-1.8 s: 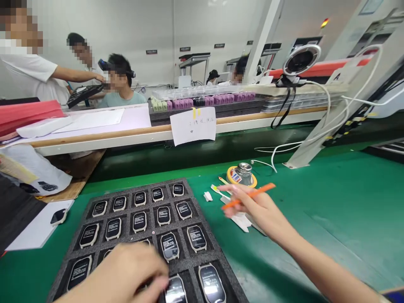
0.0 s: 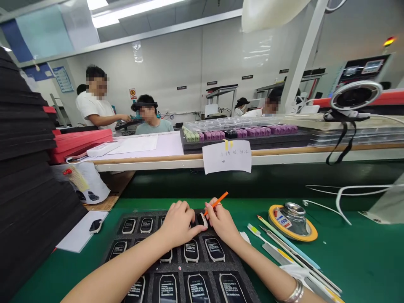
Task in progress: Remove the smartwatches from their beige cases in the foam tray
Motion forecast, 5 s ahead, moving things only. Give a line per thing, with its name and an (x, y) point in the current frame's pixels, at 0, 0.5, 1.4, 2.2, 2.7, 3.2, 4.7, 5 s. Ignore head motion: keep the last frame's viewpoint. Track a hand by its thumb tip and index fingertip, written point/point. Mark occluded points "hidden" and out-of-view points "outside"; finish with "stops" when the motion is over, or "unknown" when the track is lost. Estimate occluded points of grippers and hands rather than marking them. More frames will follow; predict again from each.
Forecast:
orange pry stick: (216, 204) (197, 197) (197, 203) (188, 203) (178, 205) (178, 206) (159, 206) (161, 207)
left hand: (204, 228)/(194, 222) (189, 231)/(191, 225) (185, 229)/(183, 212) (164, 229)/(167, 223) (165, 230)/(166, 222) (163, 224)/(158, 220) (146, 230)/(141, 218) (133, 231)/(133, 227)
right hand: (202, 204)/(201, 204) (185, 197)/(184, 201) (185, 204)/(183, 205) (176, 203)/(175, 204) (166, 207)/(165, 206) (165, 209)/(164, 208) (147, 211)/(146, 211) (148, 209)/(148, 209)

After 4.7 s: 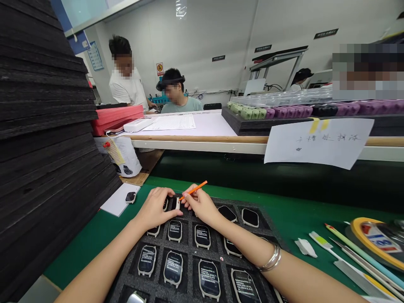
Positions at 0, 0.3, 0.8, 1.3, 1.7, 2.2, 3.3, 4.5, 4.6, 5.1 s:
orange pry stick: (194, 189) (196, 190) (175, 190) (175, 193) (178, 194) (171, 208) (196, 211) (202, 221) (200, 221) (199, 223)
left hand: (181, 210)/(175, 198) (168, 209)/(167, 205) (163, 209)/(161, 204) (163, 209)/(158, 192) (164, 230)/(161, 230) (155, 236)/(154, 227) (157, 231)/(162, 223) (179, 244)/(178, 228) (178, 244)/(176, 220) (180, 245)/(180, 218)
right hand: (180, 192)/(179, 191) (182, 190)/(181, 190) (164, 190)/(163, 190) (164, 192)/(163, 192) (165, 192)/(164, 192) (158, 210)/(163, 213) (181, 212)/(185, 215) (187, 220)/(190, 223) (186, 220)/(188, 223) (186, 221)/(187, 228)

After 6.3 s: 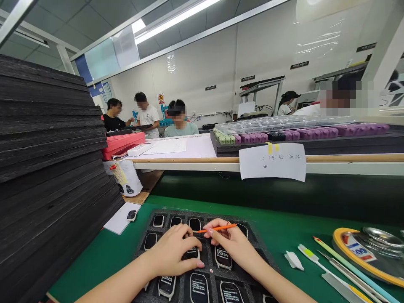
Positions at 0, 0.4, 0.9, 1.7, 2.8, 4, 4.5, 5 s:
orange pry stick: (216, 229) (217, 232) (217, 237) (256, 233) (245, 242) (280, 240) (277, 240) (299, 230)
smartwatch in beige case: (191, 252) (194, 254) (193, 248) hidden hidden (191, 224) stops
smartwatch in beige case: (223, 257) (223, 257) (223, 257) (222, 256) (218, 253) hidden hidden (212, 226)
smartwatch in beige case: (251, 259) (251, 259) (251, 259) (251, 259) hidden (247, 257) (247, 258) (240, 231)
left hand: (203, 268)/(202, 250) (201, 263)/(199, 252) (199, 263)/(195, 237) (236, 273)/(234, 260) (228, 269)/(222, 243) (259, 277)/(252, 249) (257, 276)/(254, 242) outside
right hand: (204, 226)/(205, 230) (204, 230)/(207, 235) (204, 235)/(207, 242) (241, 225)/(235, 228) (229, 237)/(230, 250) (267, 233)/(264, 243) (262, 234)/(262, 246) (284, 223)/(278, 233)

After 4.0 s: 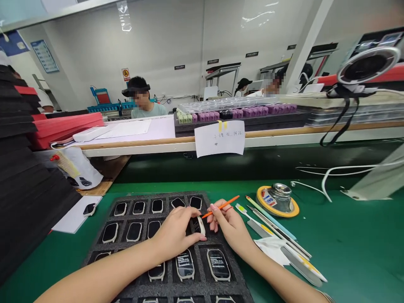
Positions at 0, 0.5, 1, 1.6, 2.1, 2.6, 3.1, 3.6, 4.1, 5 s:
orange pry stick: (220, 207) (218, 208) (232, 196) (223, 204) (221, 209) (223, 209) (220, 212) (219, 213) (208, 209) (190, 214)
smartwatch in beige case: (199, 225) (199, 225) (195, 205) stops
smartwatch in beige case: (218, 263) (218, 263) (218, 263) (199, 234) (198, 230) stops
smartwatch in beige case: (185, 264) (185, 264) (185, 264) hidden hidden hidden hidden hidden (167, 241) (170, 231)
left hand: (205, 240)/(201, 218) (203, 239)/(203, 213) outside/(218, 283) (212, 247)/(207, 229) (199, 235)/(205, 230) (206, 241)/(205, 229) (201, 240)/(200, 216) (204, 245)/(197, 218) (183, 248)/(179, 229) (176, 241)/(170, 222)
right hand: (211, 204)/(210, 212) (207, 205)/(209, 214) (222, 193)/(220, 201) (214, 201)/(212, 205) (211, 205)/(209, 211) (212, 205)/(210, 211) (209, 209)/(210, 219) (206, 212)/(207, 221) (194, 208)/(193, 213) (176, 216)/(181, 220)

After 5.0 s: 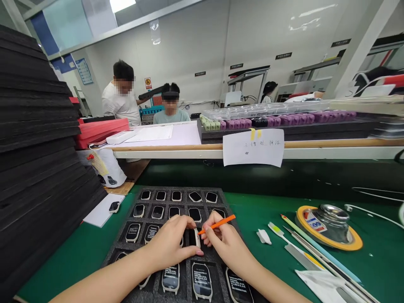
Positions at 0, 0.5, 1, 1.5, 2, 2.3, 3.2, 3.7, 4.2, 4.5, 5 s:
orange pry stick: (217, 225) (214, 222) (188, 216) (190, 223) (191, 226) (192, 226) (164, 213) (160, 220) (162, 219) stops
left hand: (200, 251)/(193, 229) (178, 253)/(177, 239) (175, 253)/(174, 240) (173, 251)/(171, 226) (176, 257)/(171, 229) (173, 244)/(165, 231) (154, 251)/(152, 237) (154, 248)/(148, 227) stops
right hand: (201, 225)/(206, 230) (197, 219)/(199, 224) (172, 215)/(177, 219) (173, 223)/(180, 227) (174, 225)/(179, 231) (175, 224)/(180, 232) (147, 210)/(154, 217) (147, 221)/(152, 227) (149, 220)/(154, 226) stops

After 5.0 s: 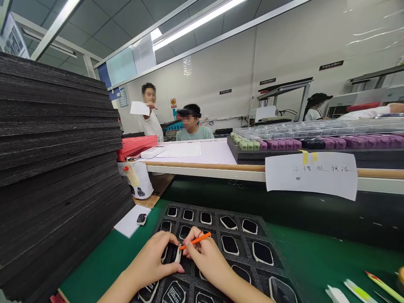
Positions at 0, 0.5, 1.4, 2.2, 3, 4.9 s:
orange pry stick: (196, 241) (196, 242) (197, 242) (198, 245) (198, 244) (209, 237)
smartwatch in beige case: (177, 255) (177, 255) (177, 255) (178, 255) (178, 254) (195, 255)
left hand: (183, 268)/(179, 248) (182, 268)/(178, 247) (184, 268)/(180, 246) (185, 270)/(184, 242) (186, 270)/(186, 246) (176, 238)/(175, 229)
right hand: (182, 239)/(187, 246) (183, 239)/(186, 247) (186, 241)/(186, 252) (186, 243)/(185, 252) (184, 242)/(186, 252) (194, 235)/(194, 236)

